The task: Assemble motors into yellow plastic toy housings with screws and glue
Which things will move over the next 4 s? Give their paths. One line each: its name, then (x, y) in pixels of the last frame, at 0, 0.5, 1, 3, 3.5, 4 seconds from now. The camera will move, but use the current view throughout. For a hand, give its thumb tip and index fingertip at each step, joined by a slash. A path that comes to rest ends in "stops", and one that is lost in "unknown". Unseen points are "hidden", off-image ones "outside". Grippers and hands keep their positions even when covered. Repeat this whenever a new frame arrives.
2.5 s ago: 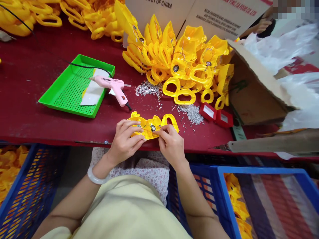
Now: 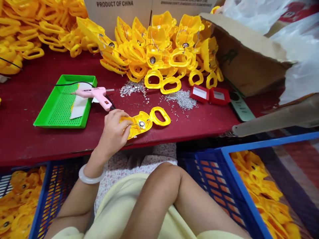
yellow toy housing with motor: (141, 124) (140, 124) (141, 124) (140, 130) (121, 124) (113, 140)
left hand: (129, 125)/(133, 124) (130, 128)/(135, 126) (138, 130)/(140, 130) (125, 127)/(127, 123) (126, 148)/(121, 145) (129, 133)/(124, 134)

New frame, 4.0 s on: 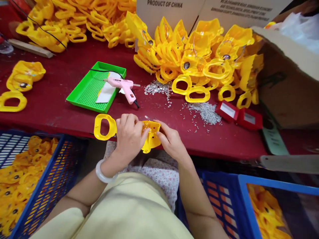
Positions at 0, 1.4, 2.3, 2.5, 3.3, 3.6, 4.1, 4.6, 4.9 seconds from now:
yellow toy housing with motor: (131, 130) (132, 130) (80, 134) (76, 133) (75, 132) stops
pink hot glue gun: (125, 86) (125, 86) (124, 88) (129, 91) (132, 109) (130, 109) (128, 108) (125, 107) (127, 116)
left hand: (148, 128)/(142, 127) (154, 125)/(156, 128) (100, 119)/(103, 119) (96, 116)/(98, 117) (94, 114)/(97, 116) stops
right hand: (158, 132)/(153, 122) (164, 129)/(162, 127) (117, 96)/(122, 96) (121, 104)/(122, 102) (127, 122)/(129, 123) (126, 121)/(129, 123) (126, 120)/(129, 123) (124, 119)/(129, 123) (128, 126)/(132, 129)

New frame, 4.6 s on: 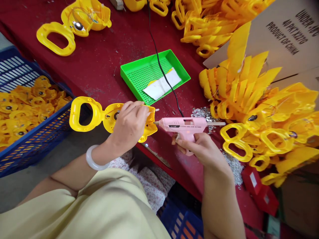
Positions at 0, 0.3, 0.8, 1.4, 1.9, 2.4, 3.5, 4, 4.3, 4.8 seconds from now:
yellow toy housing with motor: (116, 118) (116, 118) (122, 124) (133, 131) (135, 131) (135, 130) (138, 127) (140, 125) (140, 126) (144, 127)
pink hot glue gun: (185, 127) (184, 139) (178, 97) stops
left hand: (149, 114)/(148, 115) (149, 112)/(148, 114) (154, 123)/(155, 125) (162, 134)/(162, 135) (161, 132)/(159, 136) (158, 132)/(159, 136) (159, 142)/(164, 142) (160, 149)/(166, 142) (160, 138)/(164, 136) (161, 132)/(157, 135)
right hand: (176, 138)/(175, 143) (179, 151)/(176, 153) (170, 106)/(169, 105) (173, 136)/(172, 135) (168, 137)/(167, 137) (167, 136)/(167, 137) (167, 139)/(166, 127) stops

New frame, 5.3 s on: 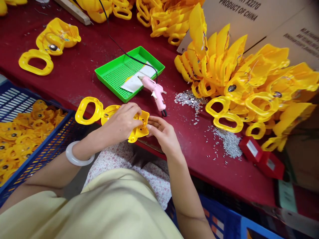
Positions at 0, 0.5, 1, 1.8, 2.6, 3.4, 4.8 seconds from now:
yellow toy housing with motor: (115, 117) (116, 121) (114, 123) (34, 57) (29, 21) (124, 49) (124, 49)
yellow toy housing with motor: (235, 87) (235, 87) (235, 87) (235, 87) (235, 87) (235, 87) (206, 126)
left hand: (140, 125)/(141, 124) (131, 117)/(138, 118) (113, 135)/(110, 105) (55, 86)/(40, 65) (50, 52)/(11, 23) (143, 109)/(135, 117) (144, 112)/(142, 111)
right hand: (145, 126)/(146, 118) (151, 124)/(150, 118) (153, 125)/(152, 121) (151, 129)/(150, 125) (150, 129)/(147, 126) (152, 126)/(146, 124) (225, 141)/(215, 135)

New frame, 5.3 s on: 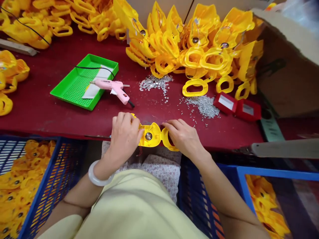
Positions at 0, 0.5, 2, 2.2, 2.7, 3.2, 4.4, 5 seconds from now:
yellow toy housing with motor: (147, 135) (148, 133) (146, 132) (146, 133) (146, 133) (145, 133) (145, 132) (145, 123)
left hand: (140, 128)/(137, 126) (147, 123)/(146, 121) (145, 136)/(144, 139) (145, 136)/(144, 139) (142, 139)/(142, 139) (142, 140)/(141, 138) (141, 139)/(141, 137) (144, 128)/(146, 123)
right hand: (168, 130)/(162, 124) (160, 129)/(156, 128) (150, 137)/(149, 132) (149, 137)/(149, 134) (149, 136)/(149, 136) (147, 134)/(147, 135) (147, 144)/(146, 135) (166, 136)/(165, 124)

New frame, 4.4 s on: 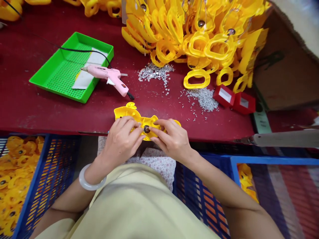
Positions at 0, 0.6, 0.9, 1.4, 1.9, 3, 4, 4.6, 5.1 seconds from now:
yellow toy housing with motor: (145, 127) (146, 117) stops
gray electric screwdriver: (288, 139) (288, 139) (288, 139) (288, 139) (296, 149) (256, 179) (234, 100) (216, 90) (224, 67)
small silver screw: hidden hidden hidden hidden hidden (161, 153) (150, 120) hidden hidden
left hand: (143, 134)/(142, 132) (147, 123)/(148, 118) (160, 90)/(162, 85) (157, 83)/(155, 85) (164, 85)/(165, 87) (162, 150)/(159, 154) (147, 126)/(154, 106) (147, 125)/(151, 107) (147, 124)/(149, 107)
right hand: (150, 139)/(148, 130) (171, 131)/(171, 119) unknown

